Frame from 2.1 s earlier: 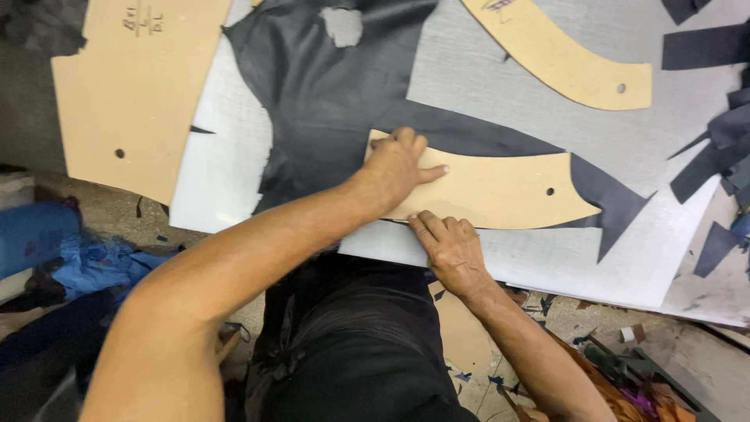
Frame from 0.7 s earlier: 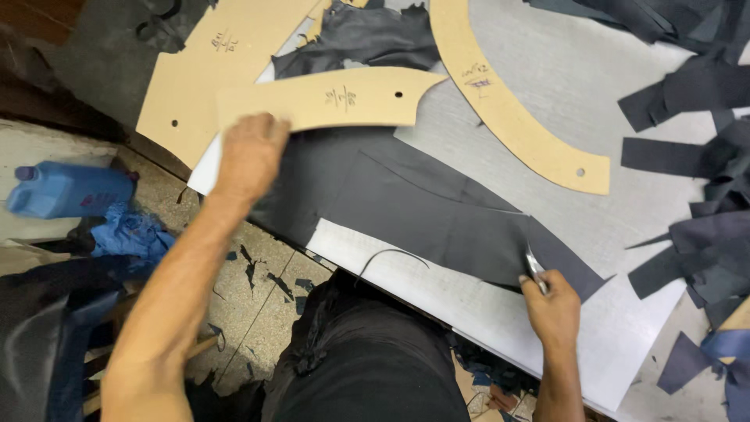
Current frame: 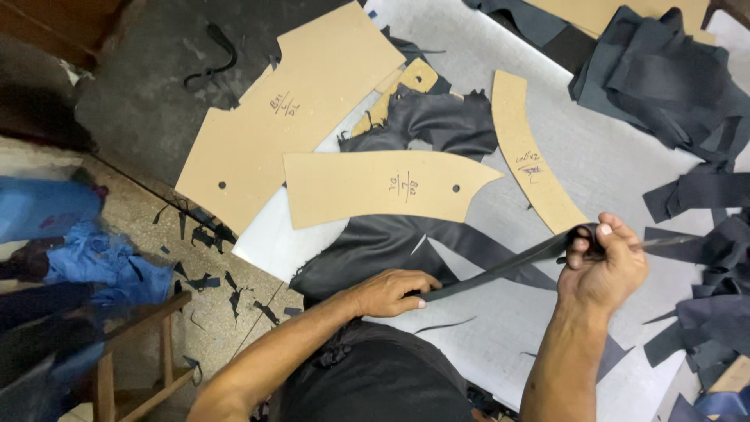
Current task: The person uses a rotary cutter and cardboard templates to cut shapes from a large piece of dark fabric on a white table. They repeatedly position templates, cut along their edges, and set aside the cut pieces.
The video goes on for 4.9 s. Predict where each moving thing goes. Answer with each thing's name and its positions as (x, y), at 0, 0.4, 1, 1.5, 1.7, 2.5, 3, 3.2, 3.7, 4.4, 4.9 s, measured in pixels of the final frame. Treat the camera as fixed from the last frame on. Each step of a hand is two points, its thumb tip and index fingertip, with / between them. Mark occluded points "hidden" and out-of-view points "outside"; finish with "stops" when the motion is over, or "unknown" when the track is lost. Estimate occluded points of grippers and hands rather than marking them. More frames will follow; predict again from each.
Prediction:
wide curved cardboard template: (387, 185) (387, 185) (387, 185) (405, 215) (407, 214) (453, 49) stops
curved dark leather panel: (504, 267) (447, 216) (392, 201) (375, 206) (371, 197) (458, 6) stops
metal cutting knife: (659, 243) (567, 237) (446, 259) (459, 217) (487, 235) (594, 393) (603, 394) (598, 393) (550, 361) (600, 380) (525, 337)
large dark leather piece with a hole: (393, 234) (393, 234) (393, 234) (393, 234) (393, 234) (393, 234) (423, 202) (416, 211) stops
small angular dark leather piece: (609, 352) (609, 352) (609, 352) (609, 352) (609, 352) (587, 362) (597, 368) (597, 371) (591, 360) (583, 359) (579, 366)
left hand: (421, 305)/(429, 287) (398, 220)/(396, 203) (346, 194)/(335, 174) (346, 190)/(336, 160) (346, 175)/(333, 159) (341, 233)/(329, 216) (368, 283)/(354, 262) (489, 353)/(487, 322) (581, 389)/(582, 350) (574, 328)/(574, 322) (576, 326)/(573, 318)
right hand: (602, 230)/(602, 221) (564, 226)/(589, 212) (458, 245)/(468, 233) (452, 212)/(469, 209) (477, 216)/(496, 207) (594, 392)/(591, 403) (622, 410)/(628, 412) outside/(635, 411) (597, 409)/(598, 386) outside/(645, 406) (541, 356)/(558, 341)

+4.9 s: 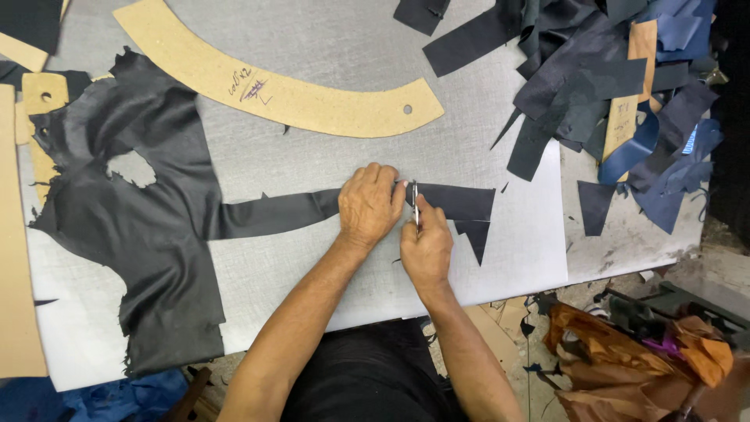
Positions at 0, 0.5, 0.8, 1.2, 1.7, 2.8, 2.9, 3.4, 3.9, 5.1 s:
metal cutting knife: (416, 205) (468, 181) (486, 69) outside outside outside outside outside outside (482, 75)
large dark leather piece with a hole: (146, 217) (146, 217) (146, 217) (146, 217) (146, 217) (156, 253) (155, 254) (189, 252) (165, 251) (145, 250)
small rectangular cardboard template: (45, 108) (45, 108) (45, 108) (45, 108) (45, 108) (45, 108) (45, 108) (21, 125) (300, 254) (324, 260)
small angular dark leather piece: (451, 202) (444, 198) (461, 88) (455, 13) (455, 13) (455, 13) (455, 13) (455, 13) (455, 13) hidden
left hand: (403, 177)/(393, 174) (421, 187)/(408, 181) (433, 184)/(419, 182) (421, 177)/(410, 171) (399, 305)/(397, 282) (250, 323)/(216, 271) (258, 316)/(228, 261) (53, 159)/(3, 148) (283, 277)/(288, 248) (324, 291)/(313, 263)
right hand: (412, 221)/(419, 195) (468, 205)/(473, 188) (477, 73)/(486, 77) (474, 80)/(488, 64) (453, 293)/(448, 285) (389, 204)/(401, 194) (389, 200)/(400, 191) (408, 204)/(411, 192) (405, 207)/(407, 200) (475, 106)/(475, 92)

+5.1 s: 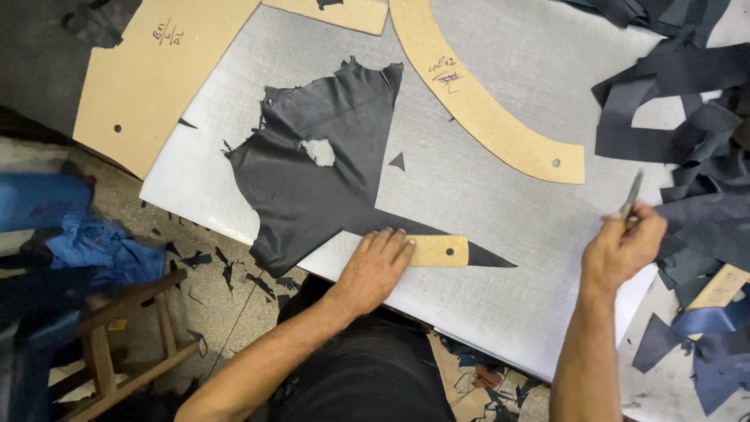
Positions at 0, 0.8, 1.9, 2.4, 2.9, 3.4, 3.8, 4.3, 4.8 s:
metal cutting knife: (632, 197) (450, 237) (456, 245) (413, 292) (350, 236) (411, 251) (441, 255) (648, 243) (712, 182)
small rectangular cardboard template: (424, 250) (400, 231) (399, 228) (412, 246) (420, 241) (411, 234) (450, 162) (550, 186) (649, 122)
dark leather strip: hidden hidden hidden hidden hidden hidden (399, 225) (597, 260) (649, 177)
left hand: (405, 273)/(412, 247) (397, 291)/(395, 237) (418, 281)/(437, 236) (408, 236)/(416, 234) (414, 232)/(414, 232) (400, 222)/(417, 227) (420, 167)/(438, 159) (540, 187)/(554, 165) (591, 141)/(604, 98)
right hand: (619, 216)/(627, 206) (454, 255)/(453, 233) (452, 265)/(460, 246) (402, 305)/(412, 286) (341, 252)/(348, 233) (431, 269)/(418, 244) (444, 263)/(461, 244) (648, 251)/(654, 245) (692, 220)/(726, 213)

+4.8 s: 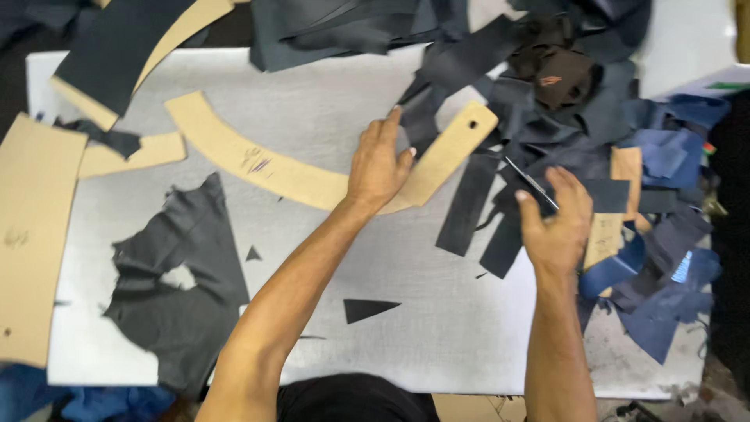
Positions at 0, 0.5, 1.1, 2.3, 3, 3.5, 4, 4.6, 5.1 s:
large dark leather piece with a hole: (182, 287) (182, 287) (223, 275) (252, 213) stops
small rectangular cardboard template: (448, 152) (448, 152) (448, 152) (448, 152) (467, 119) (376, 210) (443, 209) (417, 212) (349, 260)
left hand: (405, 160)/(396, 119) (370, 372)/(393, 339) (179, 321)/(171, 324) (318, 304)/(312, 249) (304, 315)/(288, 265) (251, 294)/(234, 258) (267, 276)/(257, 258) (246, 267)/(237, 252) (346, 310)/(338, 269)
right hand: (524, 200)/(547, 183) (290, 224)/(281, 206) (284, 247)/(286, 241) (392, 263)/(407, 266) (477, 125)/(450, 102) (412, 208)/(407, 208) (444, 233)/(440, 225) (444, 246)/(447, 223) (409, 284)/(406, 263)

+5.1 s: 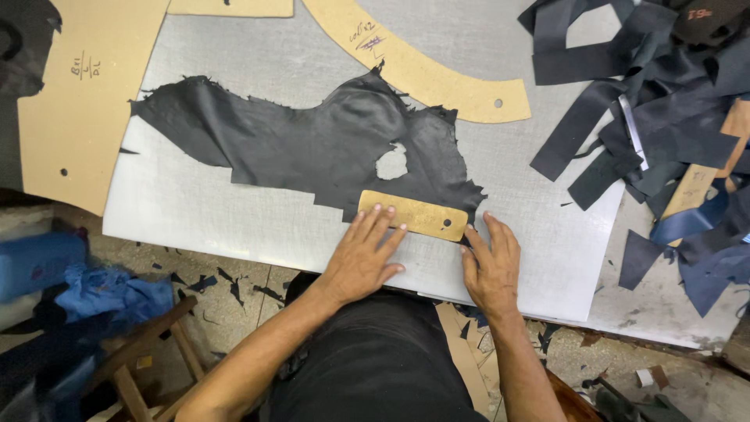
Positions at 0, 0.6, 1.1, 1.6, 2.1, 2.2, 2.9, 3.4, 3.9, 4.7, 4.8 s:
metal cutting knife: (633, 132) (615, 122) (616, 116) (655, 158) (463, 273) (447, 275) (440, 268) (450, 244) (362, 217) (451, 250) (448, 246)
small rectangular cardboard template: (412, 216) (406, 221) (413, 220) (406, 228) (381, 227) (382, 228) (401, 228) (390, 234) (399, 236) (388, 230) (389, 228)
left hand: (400, 264)/(399, 224) (417, 278)/(415, 226) (425, 285)/(421, 228) (406, 289)/(404, 236) (392, 290)/(385, 233) (393, 294)/(387, 236) (352, 275)/(346, 232) (379, 312)/(376, 257) (390, 304)/(381, 251) (408, 264)/(432, 230) (404, 256)/(433, 228)
right hand: (467, 247)/(470, 226) (603, 146)/(607, 127) (621, 138)/(618, 125) (643, 170)/(649, 143) (455, 283)/(463, 260) (438, 279)/(446, 257) (430, 272)/(439, 246) (442, 261)/(439, 231) (371, 234)/(358, 208) (448, 260)/(456, 239) (443, 271)/(452, 250)

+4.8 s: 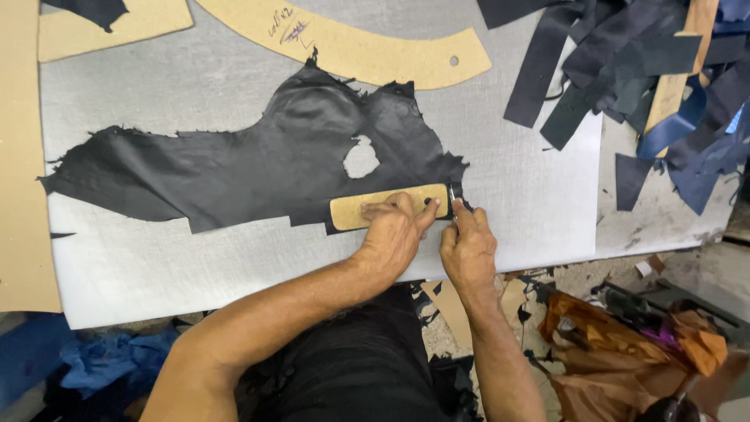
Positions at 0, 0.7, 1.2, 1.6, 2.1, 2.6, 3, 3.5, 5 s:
metal cutting knife: (452, 205) (327, 251) (339, 241) (454, 219) (418, 216) (485, 111) outside (397, 84) (488, 145)
large dark leather piece with a hole: (267, 168) (267, 168) (267, 168) (267, 168) (267, 168) (325, 182) (335, 194) (324, 174) (360, 163)
small rectangular cardboard template: (389, 207) (395, 222) (396, 215) (388, 211) (200, 137) (229, 81) stops
dark leather strip: hidden hidden hidden hidden (373, 205) (449, 153) (479, 35) outside outside
left hand: (414, 232)/(435, 195) (402, 216)/(395, 209) (397, 207)/(408, 206) (377, 199)/(406, 195) (190, 170)/(193, 146) (324, 126)/(312, 80) (439, 174)/(418, 125) (239, 162)/(211, 141) (299, 222)/(268, 170)
right hand: (457, 235)/(459, 211) (327, 254)/(329, 230) (367, 259)/(346, 239) (471, 224)/(445, 210) (423, 219)/(436, 214) (484, 116)/(487, 107) outside (393, 86)/(388, 62) (474, 147)/(495, 146)

